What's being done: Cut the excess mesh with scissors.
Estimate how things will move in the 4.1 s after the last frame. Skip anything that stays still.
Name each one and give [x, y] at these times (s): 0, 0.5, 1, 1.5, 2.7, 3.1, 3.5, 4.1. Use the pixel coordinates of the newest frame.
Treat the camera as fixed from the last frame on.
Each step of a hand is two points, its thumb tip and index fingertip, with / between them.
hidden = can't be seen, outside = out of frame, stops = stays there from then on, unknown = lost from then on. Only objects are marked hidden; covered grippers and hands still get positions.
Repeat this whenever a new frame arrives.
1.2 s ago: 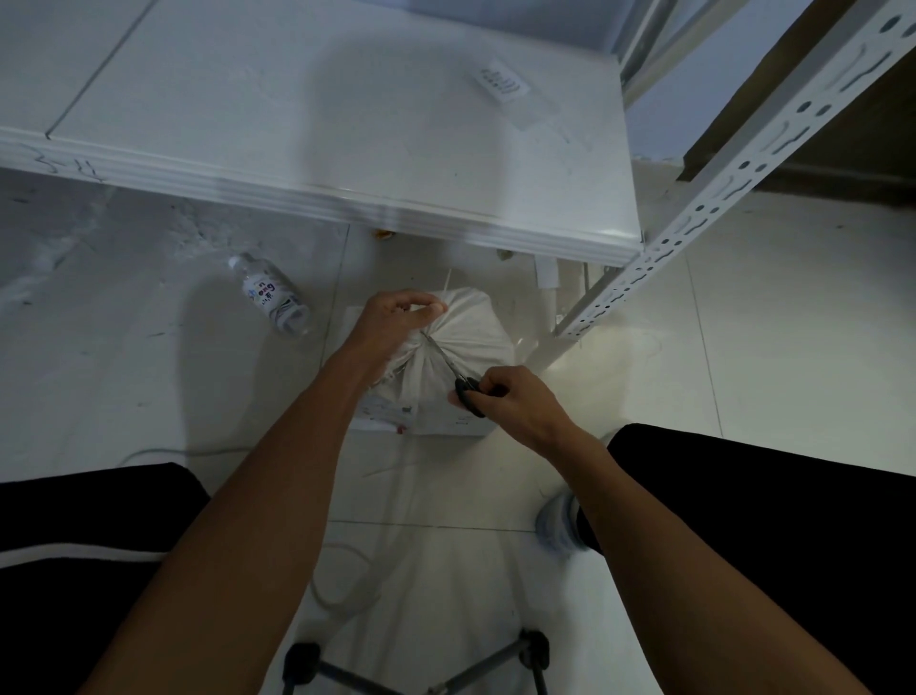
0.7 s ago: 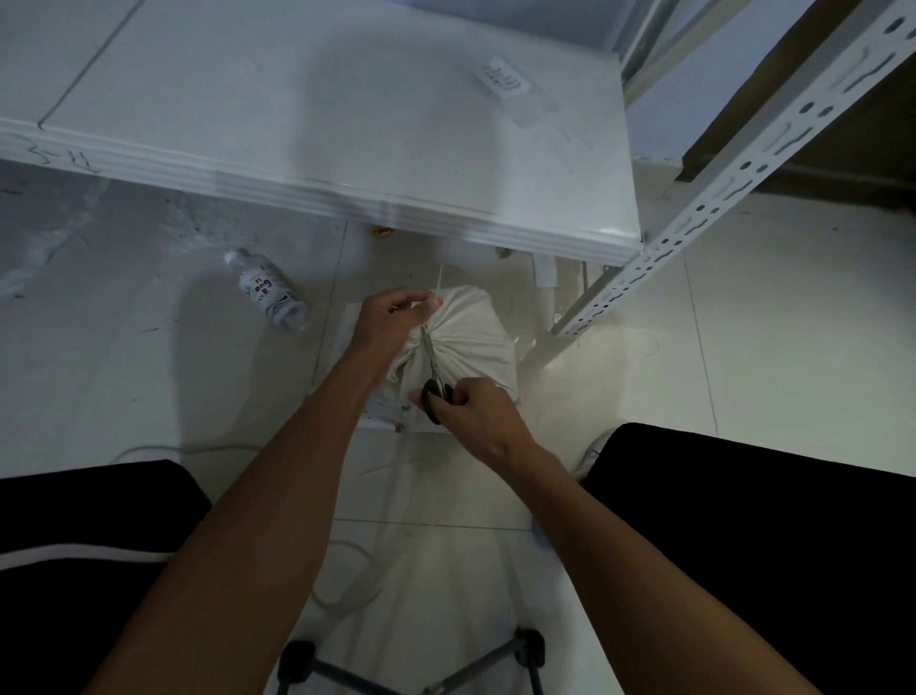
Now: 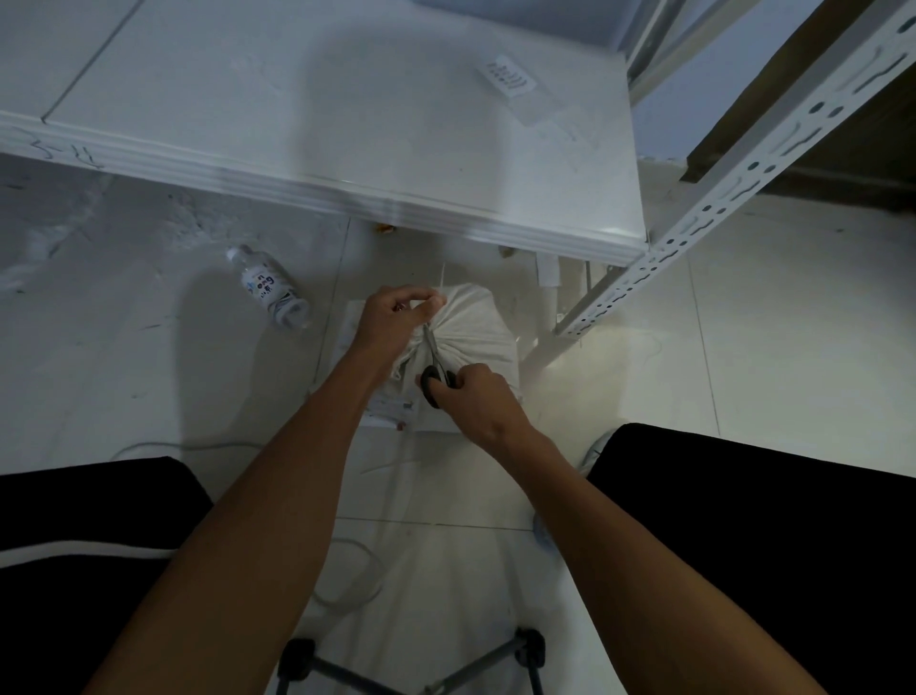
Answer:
black-handled scissors: [437, 365] [433, 363] [439, 362] [484, 321] [316, 323] [415, 254] [610, 182] [600, 188]
thin white tie strip: [441, 282] [443, 286] [428, 279] [389, 248] hidden hidden hidden [590, 183]
left hand: [443, 298]/[442, 294] [443, 300]/[441, 295] [431, 289]/[431, 289] [381, 279]/[379, 267] [315, 327]/[325, 324] [410, 228]/[417, 230] [589, 182]/[587, 172] [594, 190]/[604, 172]
right hand: [425, 376]/[453, 407] [420, 371]/[446, 398] [433, 376]/[453, 407] [468, 333]/[495, 360] [326, 354]/[340, 340] [430, 272]/[437, 250] [620, 195]/[630, 217] [611, 192]/[629, 204]

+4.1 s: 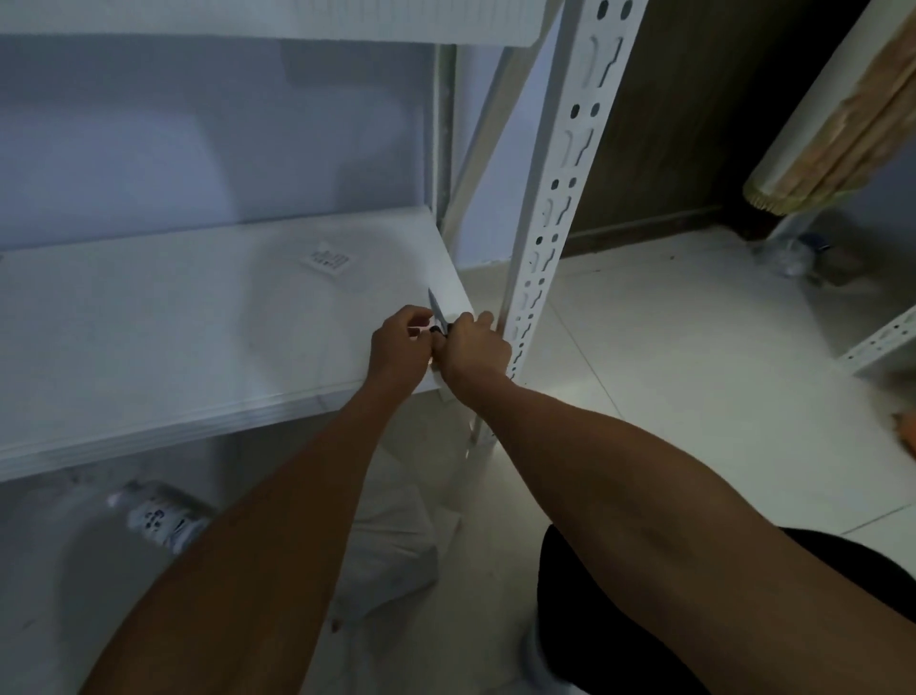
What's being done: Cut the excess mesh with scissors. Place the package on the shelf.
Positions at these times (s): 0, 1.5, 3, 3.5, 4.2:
white sack-wrapped package: [365, 537] [337, 537] [208, 300] [254, 201] [312, 191]
left hand: [424, 334]/[428, 315] [282, 547]/[238, 551] outside [127, 129]/[123, 131] [224, 105]/[229, 130]
right hand: [440, 328]/[463, 329] [351, 501]/[404, 481] [344, 157]/[339, 122] [326, 101]/[322, 88] [362, 96]/[369, 98]

